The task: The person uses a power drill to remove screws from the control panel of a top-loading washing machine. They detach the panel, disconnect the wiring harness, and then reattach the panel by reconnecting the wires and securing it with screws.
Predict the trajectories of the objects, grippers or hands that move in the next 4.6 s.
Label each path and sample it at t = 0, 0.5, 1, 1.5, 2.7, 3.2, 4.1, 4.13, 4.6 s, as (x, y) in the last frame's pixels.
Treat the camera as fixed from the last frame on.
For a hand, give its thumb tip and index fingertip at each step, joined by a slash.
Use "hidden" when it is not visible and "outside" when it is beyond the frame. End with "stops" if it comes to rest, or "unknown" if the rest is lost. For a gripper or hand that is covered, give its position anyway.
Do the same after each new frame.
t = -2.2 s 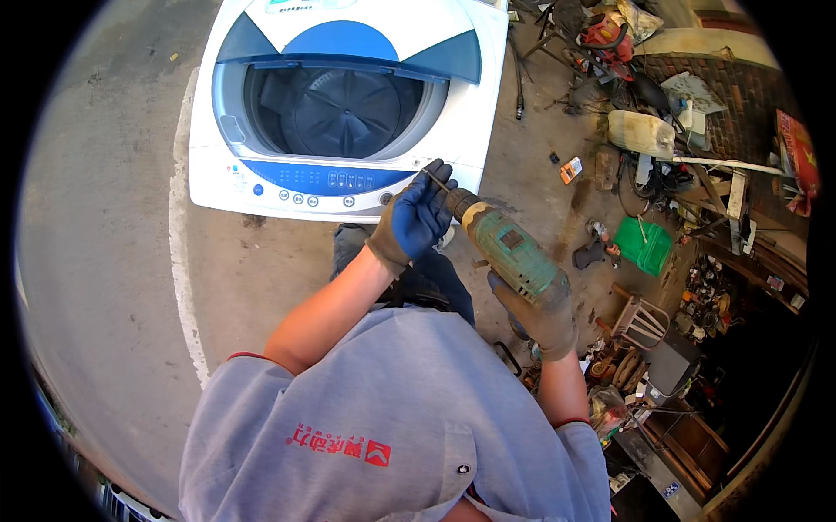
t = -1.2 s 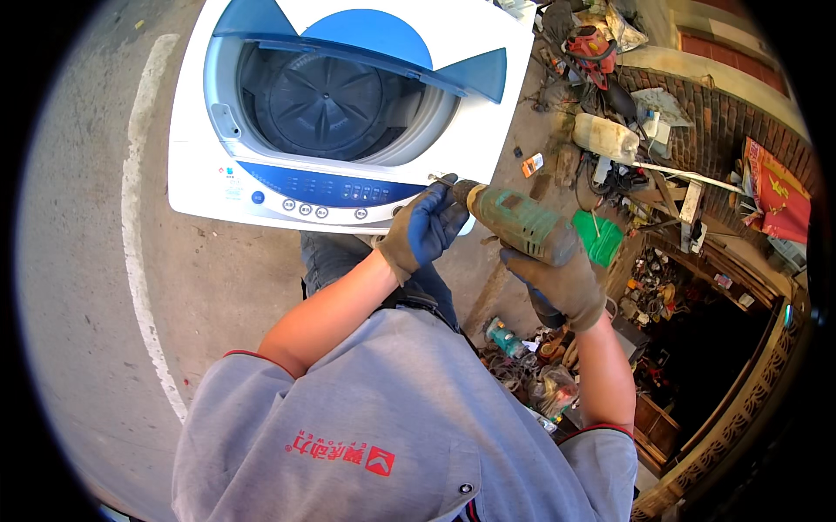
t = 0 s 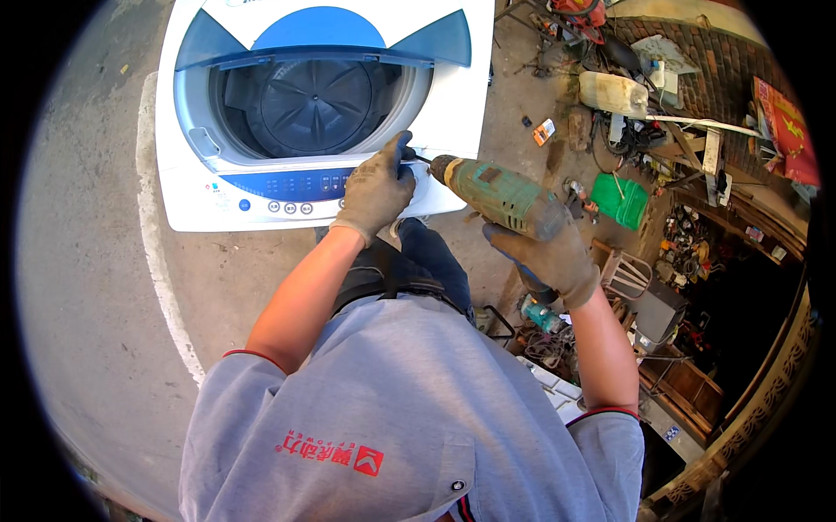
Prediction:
green cordless drill: (503, 197) (482, 194) (461, 194) (436, 189) (560, 214) (570, 277) (595, 219) (592, 220) (560, 243)
left hand: (407, 171)/(403, 133) (394, 165)/(390, 130) (391, 167)/(389, 142) (381, 164)/(380, 142) (396, 128)/(382, 107) (563, 192)/(559, 179) (596, 225)/(586, 208) (595, 221)/(583, 207) (563, 190)/(569, 179)
right hand: (490, 234)/(499, 191) (482, 228)/(487, 182) (475, 224)/(476, 190) (448, 218)/(459, 188) (553, 239)/(556, 210) (565, 277)/(565, 271) (603, 217)/(595, 210) (601, 218)/(593, 212) (562, 244)/(558, 236)

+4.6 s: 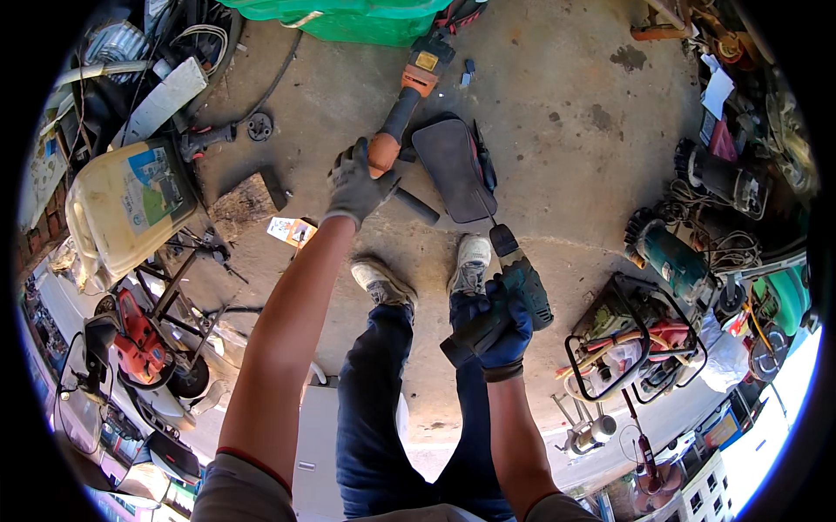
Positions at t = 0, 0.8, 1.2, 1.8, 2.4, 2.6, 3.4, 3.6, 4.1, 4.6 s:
green cordless drill: (522, 290) (523, 264) (544, 267) (556, 271) (551, 270) (553, 268) (554, 258) (547, 253) (503, 232) (512, 109)
orange angle grinder: (398, 117) (277, 152) (291, 131) (297, 138) stops
dark tool pouch with red trim: (455, 167) (455, 167) (455, 167) (453, 178) (436, 196) (426, 231) (364, 99) stops
needle-nose pliers: (485, 157) (485, 157) (485, 157) (485, 157) (485, 157) (485, 157) (450, 168) (445, 168) (413, 165) (413, 165)
left hand: (395, 172)/(364, 138) (292, 153)/(279, 155) (319, 144)/(282, 118) (457, 157)/(474, 153) (408, 202)/(430, 174) (397, 215)/(414, 201) (458, 190)/(470, 173) (460, 185)/(469, 167) (412, 291)/(401, 268) (483, 497)/(480, 496)
right hand: (521, 307)/(506, 281) (526, 279)/(501, 254) (541, 283)/(521, 253) (552, 287)/(536, 257) (547, 284)/(530, 257) (549, 283)/(532, 256) (554, 276)/(533, 248) (551, 271)/(527, 243) (508, 242)/(485, 219) (512, 132)/(519, 113)

